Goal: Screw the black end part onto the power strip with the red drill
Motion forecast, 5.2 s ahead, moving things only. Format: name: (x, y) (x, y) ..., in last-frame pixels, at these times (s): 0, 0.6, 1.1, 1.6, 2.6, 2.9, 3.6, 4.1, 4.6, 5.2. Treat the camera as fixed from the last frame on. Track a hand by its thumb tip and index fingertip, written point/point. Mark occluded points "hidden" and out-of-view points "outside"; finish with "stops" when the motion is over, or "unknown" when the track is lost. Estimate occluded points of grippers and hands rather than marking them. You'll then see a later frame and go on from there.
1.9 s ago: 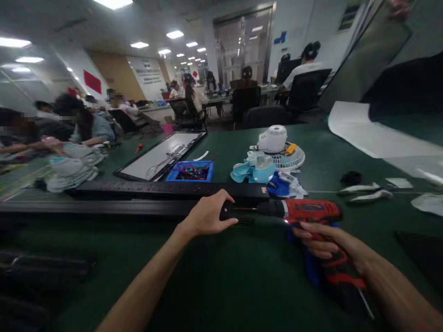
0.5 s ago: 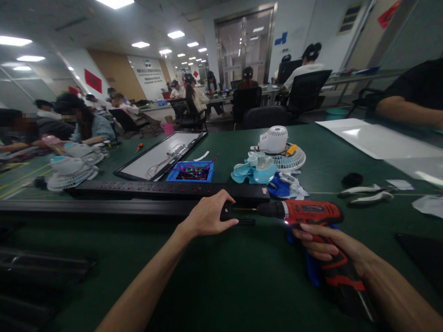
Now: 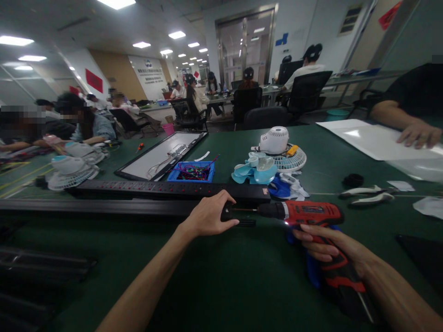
right hand: (301, 225)/(309, 238) (300, 224)/(308, 239) (299, 224)/(303, 239) (301, 224)/(308, 239) (302, 218)/(293, 237) (302, 217)/(292, 238) (301, 225)/(305, 238) (299, 225)/(308, 239) stops

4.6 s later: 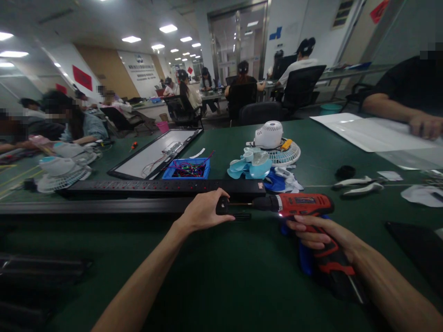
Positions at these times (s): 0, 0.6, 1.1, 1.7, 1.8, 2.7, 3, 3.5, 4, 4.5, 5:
right hand: (293, 217)/(303, 230) (294, 217)/(304, 230) (299, 217)/(308, 231) (297, 216)/(291, 228) (296, 216)/(289, 227) (295, 219)/(281, 217) (295, 219)/(281, 217) (297, 218)/(283, 214) (296, 218)/(284, 216) (295, 219)/(284, 222) (294, 217)/(293, 231)

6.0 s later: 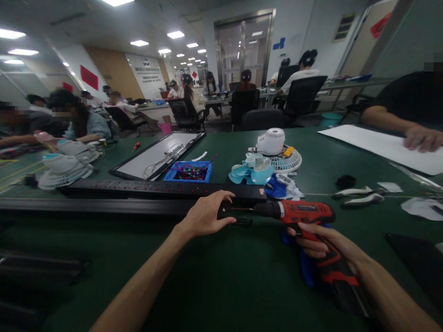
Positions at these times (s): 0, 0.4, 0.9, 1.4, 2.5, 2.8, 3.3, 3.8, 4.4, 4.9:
long black power strip with end part: (116, 207) (115, 206) (114, 206) (113, 206) (114, 206) (114, 206) (116, 207) (123, 208) (128, 207) (129, 207)
right hand: (297, 223)/(290, 232) (295, 223)/(303, 237) (296, 223)/(304, 237) (296, 222)/(306, 237) (294, 222)/(304, 237) (295, 224)/(303, 238) (296, 215)/(285, 235) (295, 216)/(286, 236) (295, 223)/(303, 238) (295, 224)/(304, 239)

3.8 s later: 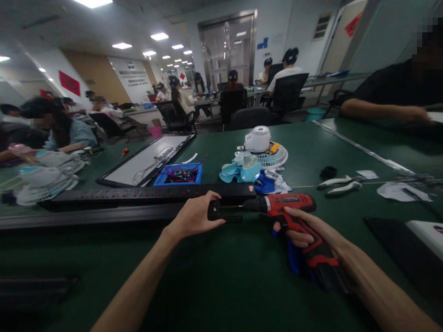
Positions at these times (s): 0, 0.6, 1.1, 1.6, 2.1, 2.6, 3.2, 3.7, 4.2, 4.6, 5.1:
long black power strip with end part: (109, 217) (115, 215) (116, 215) (117, 216) (117, 215) (117, 216) (118, 216) (119, 216) (116, 216) (115, 215) (111, 216)
right hand: (282, 209)/(275, 229) (282, 216)/(290, 228) (282, 217)/(291, 229) (282, 217)/(292, 230) (283, 217)/(293, 229) (286, 218)/(290, 230) (286, 217)/(274, 216) stops

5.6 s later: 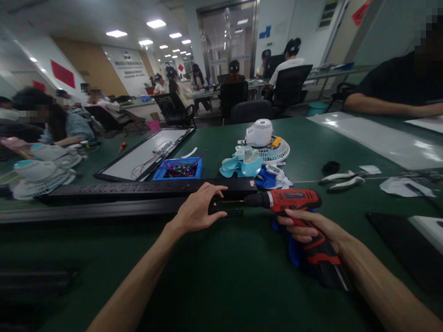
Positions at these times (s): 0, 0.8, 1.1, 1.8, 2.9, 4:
long black power strip with end part: (111, 211) (108, 211) (109, 211) (110, 211) (93, 217) (93, 219)
left hand: (225, 213)/(228, 189) (225, 213)/(228, 188) (225, 213)/(228, 188) (224, 213)/(228, 188) (228, 222)/(221, 196) (226, 225)/(223, 202)

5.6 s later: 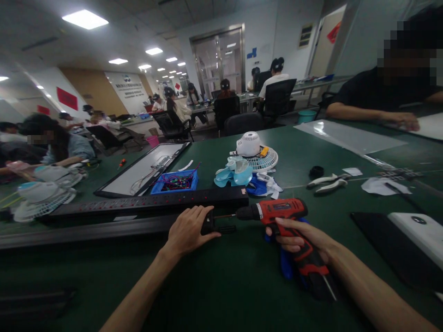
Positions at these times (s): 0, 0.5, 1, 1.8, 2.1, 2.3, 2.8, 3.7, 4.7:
long black power strip with end part: (107, 231) (108, 232) (102, 231) (92, 232) (86, 232) (90, 231) (102, 227) (105, 228) (110, 227)
right hand: (274, 218)/(269, 233) (273, 216)/(270, 237) (274, 211)/(273, 233) (272, 211)/(272, 228) (272, 209)/(273, 227) (271, 210)/(272, 227) (272, 219)/(269, 229) (270, 218)/(280, 231) (273, 219)/(281, 231)

